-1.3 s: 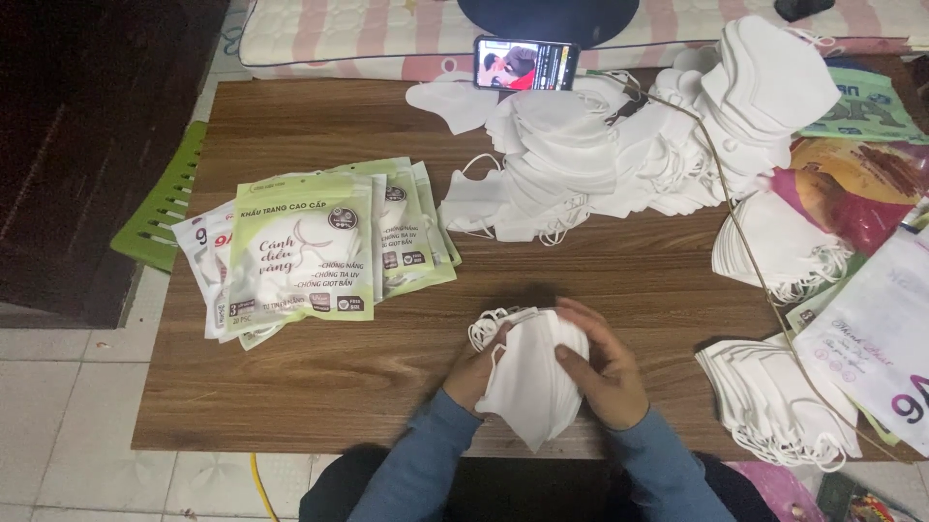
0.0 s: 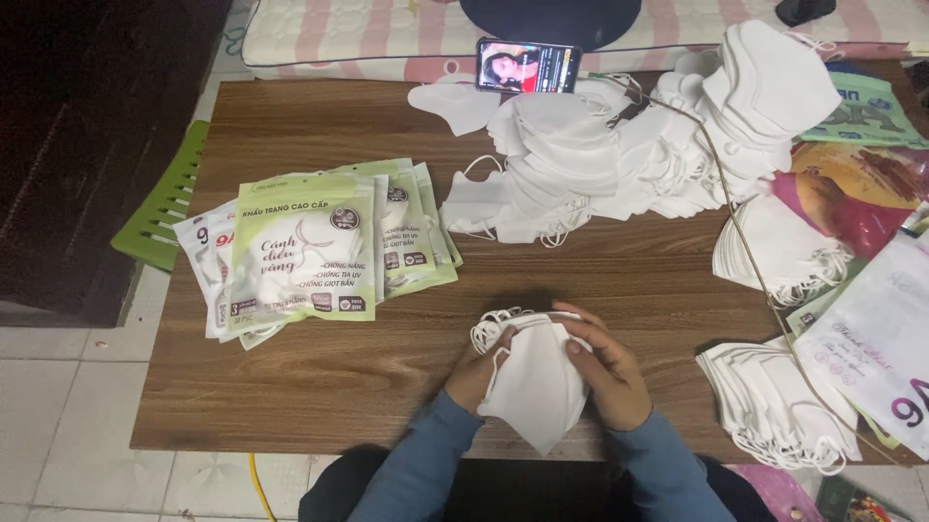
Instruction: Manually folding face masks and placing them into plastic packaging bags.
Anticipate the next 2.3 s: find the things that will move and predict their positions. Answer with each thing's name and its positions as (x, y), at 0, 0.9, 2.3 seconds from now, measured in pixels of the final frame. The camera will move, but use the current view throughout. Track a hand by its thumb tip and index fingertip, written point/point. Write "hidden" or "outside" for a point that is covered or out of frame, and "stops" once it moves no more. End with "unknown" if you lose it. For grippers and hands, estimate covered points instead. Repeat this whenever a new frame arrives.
stack of white face masks: (533, 380) (533, 342) (455, 297)
left hand: (508, 335)/(518, 327) (543, 373)/(488, 288) (477, 334)/(470, 309)
right hand: (571, 352)/(553, 327) (560, 356)/(574, 321) outside

